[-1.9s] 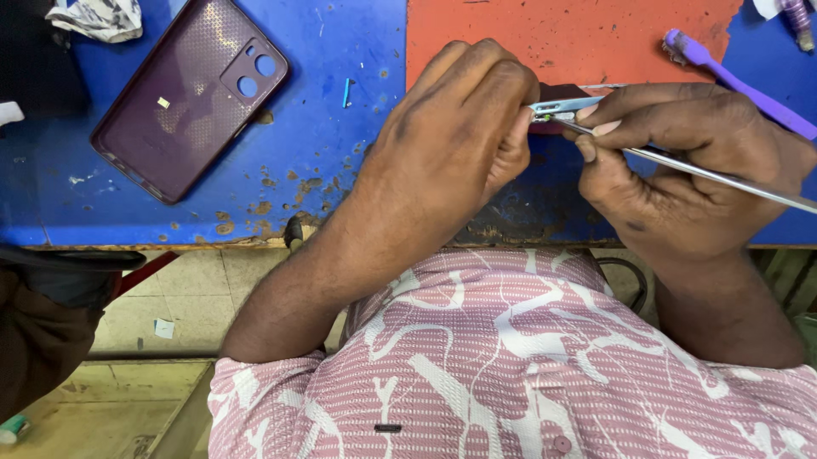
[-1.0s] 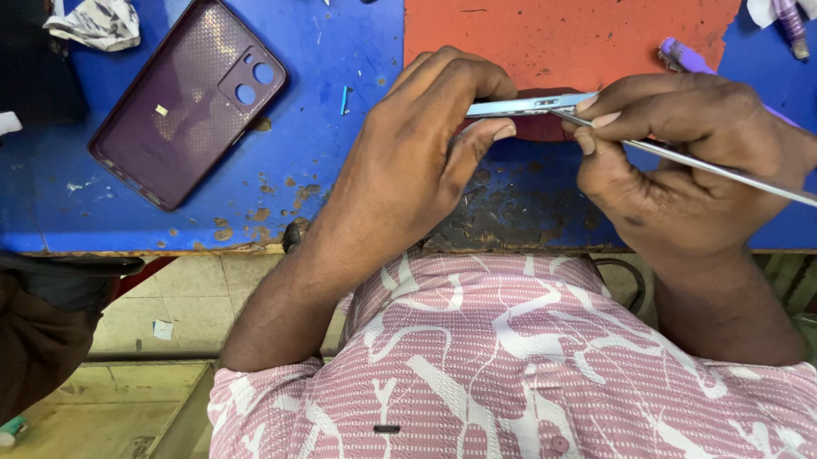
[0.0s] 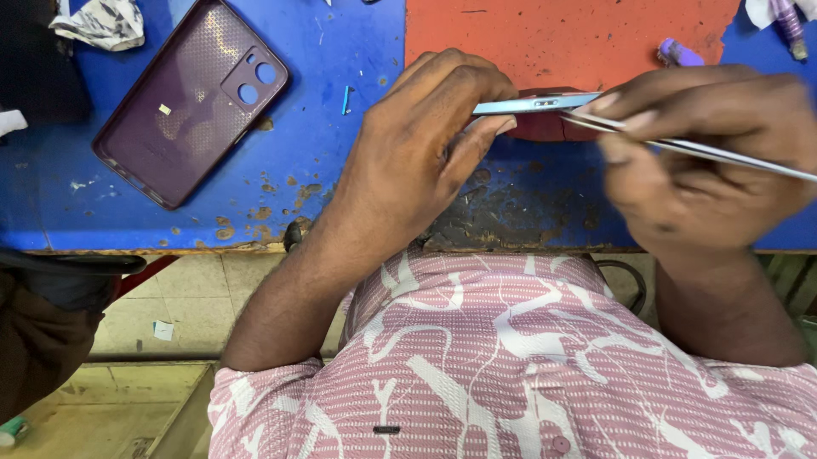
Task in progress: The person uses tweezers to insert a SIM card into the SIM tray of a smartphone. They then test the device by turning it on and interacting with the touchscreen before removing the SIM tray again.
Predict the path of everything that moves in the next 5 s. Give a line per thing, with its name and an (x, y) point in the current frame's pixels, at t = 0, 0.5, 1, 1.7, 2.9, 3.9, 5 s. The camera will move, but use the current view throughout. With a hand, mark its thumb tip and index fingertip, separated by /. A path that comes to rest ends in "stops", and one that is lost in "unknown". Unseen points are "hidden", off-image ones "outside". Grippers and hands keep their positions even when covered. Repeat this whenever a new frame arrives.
light blue smartphone: (558, 105) (555, 104) (538, 107) (539, 104) (529, 106) (540, 102) (545, 100)
metal tweezers: (702, 150) (658, 191) (632, 191) (623, 187) (611, 186) (629, 175) (638, 169)
right hand: (622, 119)/(638, 120) (591, 130)/(598, 95) (557, 120)/(561, 107) (569, 117)/(575, 111) (556, 117)/(554, 107) (580, 127)/(583, 104) (582, 120)/(593, 93)

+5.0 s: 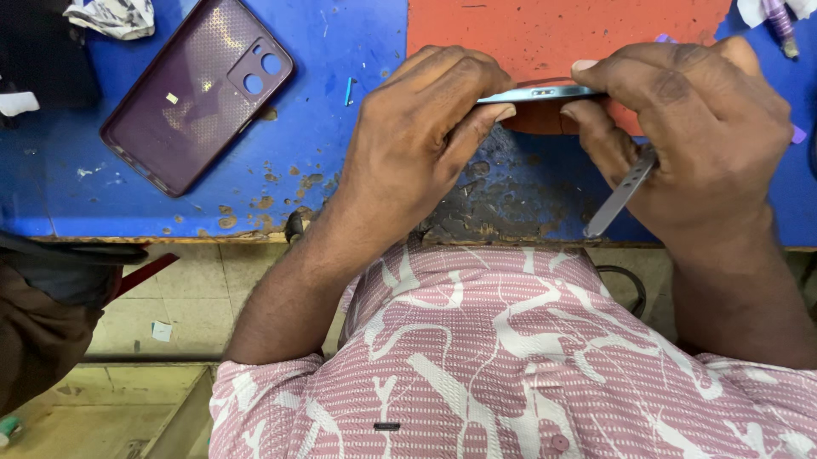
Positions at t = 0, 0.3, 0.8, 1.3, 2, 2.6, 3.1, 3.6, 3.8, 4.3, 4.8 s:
light blue smartphone: (554, 92) (538, 93) (531, 94) (552, 95) (549, 101) (549, 101) (546, 102) (550, 104) (553, 105) (555, 111) (560, 114)
metal tweezers: (646, 162) (617, 168) (601, 170) (643, 163) (628, 166) (599, 156) (592, 145) (601, 148) (602, 149) (605, 154) (610, 157)
left hand: (512, 114)/(502, 92) (512, 114)/(496, 89) (509, 112)/(501, 87) (507, 115)/(492, 90) (504, 120)/(488, 102) (506, 119)/(495, 94) (510, 121)/(500, 92) (505, 112)/(507, 101) (511, 114)/(512, 103) (516, 121)/(511, 107) (527, 140)/(526, 108)
right hand: (590, 113)/(602, 85) (580, 113)/(572, 95) (573, 108)/(555, 92) (595, 117)/(611, 96) (616, 90)/(593, 75) (579, 104)/(575, 62) (560, 109)/(583, 70) (567, 104)/(600, 81) (560, 105)/(604, 84) (560, 111)/(608, 91) (562, 111)/(614, 95)

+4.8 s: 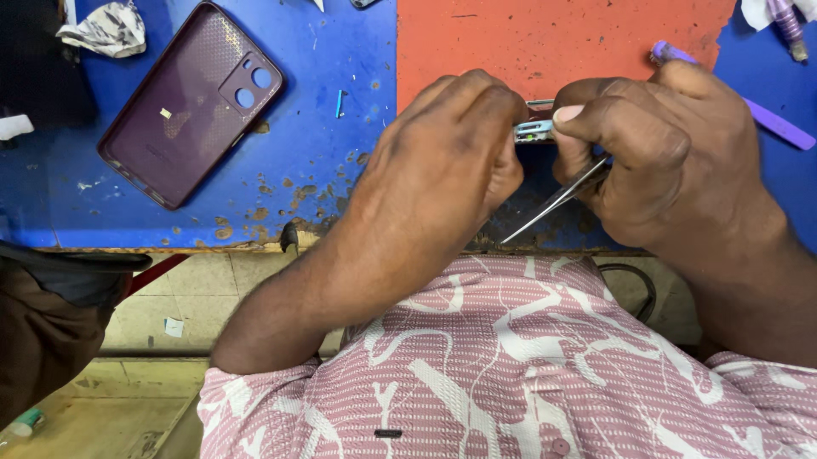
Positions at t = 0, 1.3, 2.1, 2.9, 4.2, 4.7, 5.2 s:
metal tweezers: (592, 171) (638, 215) (634, 211) (641, 210) stops
right hand: (545, 124)/(591, 113) (568, 166)/(593, 167) (543, 170)/(597, 165) (557, 162)/(597, 166) (562, 162)/(604, 166) (559, 161)/(605, 166) (566, 162)/(609, 168)

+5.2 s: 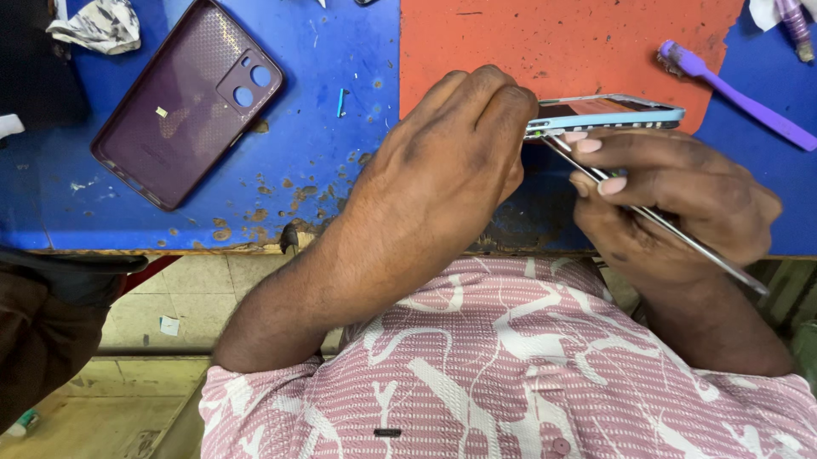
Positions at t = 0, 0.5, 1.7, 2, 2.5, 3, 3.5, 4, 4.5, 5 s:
light blue smartphone: (557, 119) (558, 117) (560, 119) (550, 123) (542, 128) (546, 125) (465, 111) (468, 119) (472, 115) (474, 120)
metal tweezers: (656, 217) (605, 225) (643, 239) (636, 209) (623, 193) (645, 178) (632, 203) (624, 185) stops
left hand: (515, 155)/(518, 127) (515, 157)/(516, 130) (514, 161)/(523, 135) (514, 154)/(523, 131) (493, 161)/(503, 117) (500, 143)/(500, 115) (498, 135)/(486, 99) (503, 131)/(494, 115) (505, 133)/(486, 103) (504, 136)/(493, 68)
right hand: (574, 166)/(619, 174) (550, 180)/(579, 195) (582, 216)/(598, 216) (588, 154)/(597, 133) (563, 144)/(578, 130) (567, 135)/(591, 108) (546, 158)/(579, 116) (536, 141)/(550, 123) (543, 143)/(564, 123) (542, 149)/(562, 124)

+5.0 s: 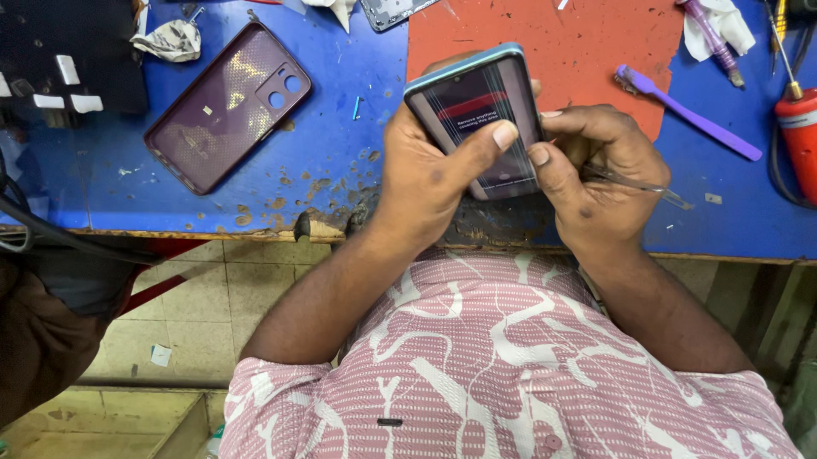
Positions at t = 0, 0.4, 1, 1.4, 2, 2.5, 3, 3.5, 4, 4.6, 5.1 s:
light blue smartphone: (481, 121) (474, 125) (474, 124) (479, 122) (451, 94) (491, 106) (496, 100) (466, 96) (470, 122) stops
metal tweezers: (610, 176) (604, 177) (598, 176) (606, 177) (578, 175) (566, 151) (594, 141) (628, 173) (620, 183) (617, 177) (617, 171)
left hand: (507, 128)/(497, 76) (500, 115)/(475, 65) (500, 111)/(477, 66) (502, 110)/(479, 64) (450, 72)/(430, 40) (436, 88)/(480, 55) (459, 108)/(473, 45) (488, 106)/(476, 71) (499, 121)/(482, 101) (502, 117)/(489, 95) (502, 124)/(488, 101)
right hand: (538, 148)/(554, 128) (532, 152)/(552, 132) (529, 148)/(545, 131) (534, 148)/(556, 131) (515, 172)/(509, 123) (507, 157)/(499, 139) (574, 130)/(524, 140) (553, 135)/(568, 107) (530, 142)/(549, 125) (533, 139)/(551, 125) (539, 139)/(553, 137)

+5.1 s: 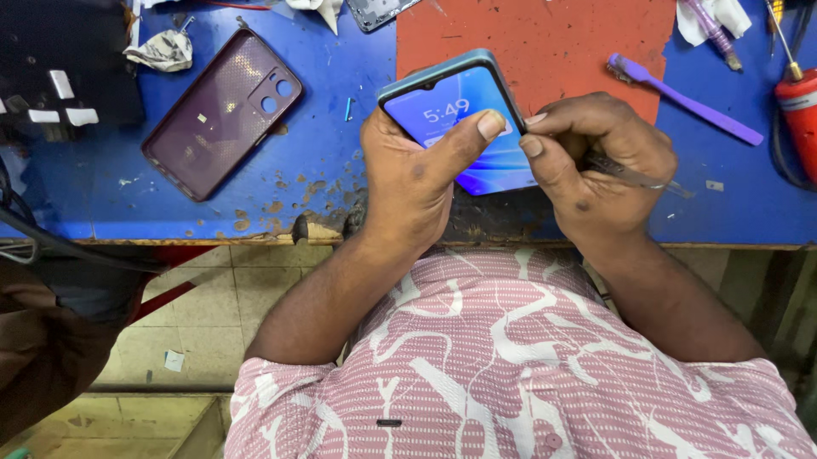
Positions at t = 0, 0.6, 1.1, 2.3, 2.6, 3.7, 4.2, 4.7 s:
light blue smartphone: (462, 125) (464, 130) (464, 127) (452, 122) (464, 125) (503, 127) (519, 135) (523, 151)
metal tweezers: (610, 166) (608, 172) (614, 170) (598, 97) (589, 105) stops
left hand: (491, 123)/(475, 101) (490, 125)/(472, 103) (493, 123)/(478, 95) (475, 123)/(455, 80) (476, 129)/(441, 40) (529, 155)/(489, 84) (550, 142)/(505, 60) (502, 211)/(498, 168)
right hand: (530, 136)/(545, 133) (526, 140)/(538, 135) (530, 137)/(544, 135) (568, 115)/(588, 90) (520, 166)/(533, 130) (537, 168)/(503, 104) (566, 167)/(513, 110) (511, 210)/(561, 116)

